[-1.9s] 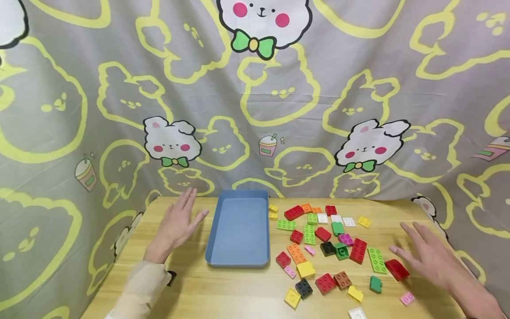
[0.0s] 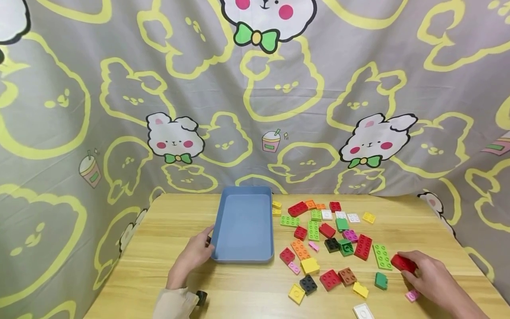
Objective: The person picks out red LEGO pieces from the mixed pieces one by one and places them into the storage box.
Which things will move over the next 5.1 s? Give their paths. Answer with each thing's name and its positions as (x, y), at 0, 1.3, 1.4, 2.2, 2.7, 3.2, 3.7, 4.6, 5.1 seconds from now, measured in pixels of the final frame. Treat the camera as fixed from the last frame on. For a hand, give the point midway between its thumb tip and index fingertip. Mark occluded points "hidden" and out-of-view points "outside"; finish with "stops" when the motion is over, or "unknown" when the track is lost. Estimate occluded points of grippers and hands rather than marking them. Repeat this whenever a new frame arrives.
red 2x3 brick with rounded end: (403, 263) (362, 238) (353, 237) (303, 236) (290, 235) (273, 236) (260, 242) (254, 251) (254, 252)
right hand: (405, 267) (360, 239) (350, 237) (300, 237) (286, 238) (269, 238) (256, 244) (255, 256) (252, 248)

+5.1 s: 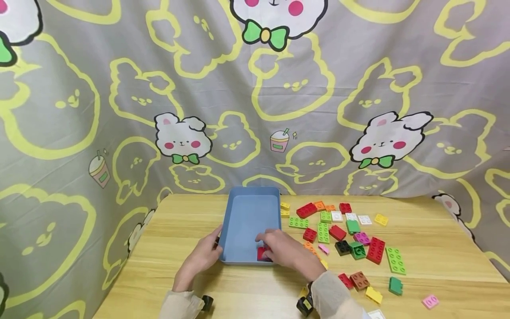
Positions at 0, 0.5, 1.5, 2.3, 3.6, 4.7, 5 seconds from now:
red 2x3 brick: (345, 281) (345, 281) (345, 281) (339, 285) (332, 272) (341, 266) (336, 261)
right hand: (260, 250) (283, 242) (328, 262) (337, 283) (334, 286) (339, 276) (334, 268)

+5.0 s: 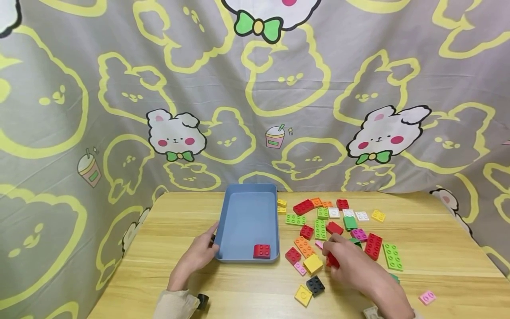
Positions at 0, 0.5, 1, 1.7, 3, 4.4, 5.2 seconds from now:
red 2x3 brick: (331, 261) (321, 251) (309, 250) (283, 238) (261, 238) (265, 235) (265, 235)
right hand: (330, 266) (315, 254) (304, 252) (278, 241) (260, 237) (268, 238) (291, 245)

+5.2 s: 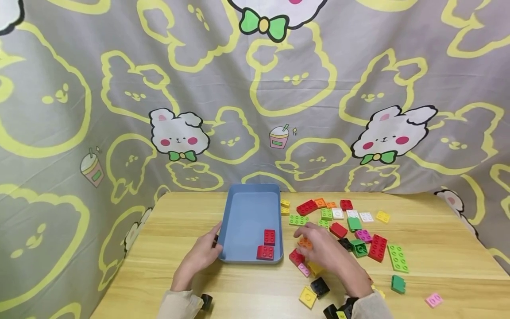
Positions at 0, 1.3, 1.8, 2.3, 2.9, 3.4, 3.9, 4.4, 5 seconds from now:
red 2x2 brick: (296, 257) (294, 256) (295, 251) (294, 246) (286, 242) (269, 242) (258, 243) (247, 243) (244, 250)
right hand: (296, 246) (293, 263) (293, 254) (291, 248) (282, 243) (266, 243) (254, 246) (242, 246) (242, 253)

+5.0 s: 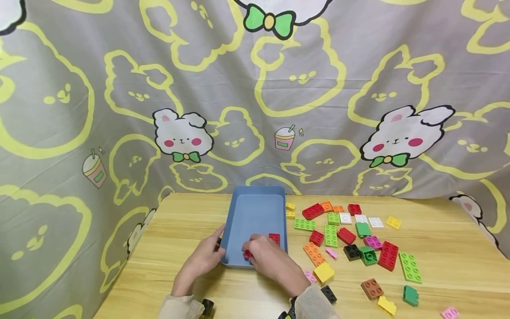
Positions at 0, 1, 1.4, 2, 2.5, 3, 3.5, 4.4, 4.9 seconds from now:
red 2x2 brick: (316, 238) (316, 238) (316, 238) (316, 238) (316, 238) (316, 238) (317, 236) (317, 233) (311, 229)
right hand: (245, 257) (250, 248) (265, 241) (291, 230) (305, 229) (311, 235) (313, 238) (314, 234) (307, 230)

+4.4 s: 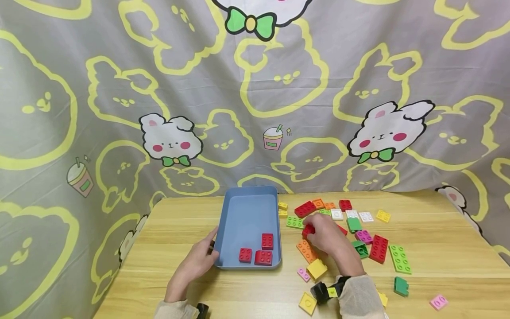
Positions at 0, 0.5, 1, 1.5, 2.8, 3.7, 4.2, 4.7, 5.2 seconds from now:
red 2x2 brick: (308, 230) (301, 227) (293, 225) (284, 225) (259, 233) (253, 238) stops
right hand: (305, 232) (298, 228) (289, 226) (280, 226) (256, 235) (251, 241) (251, 243) (251, 244) (252, 237)

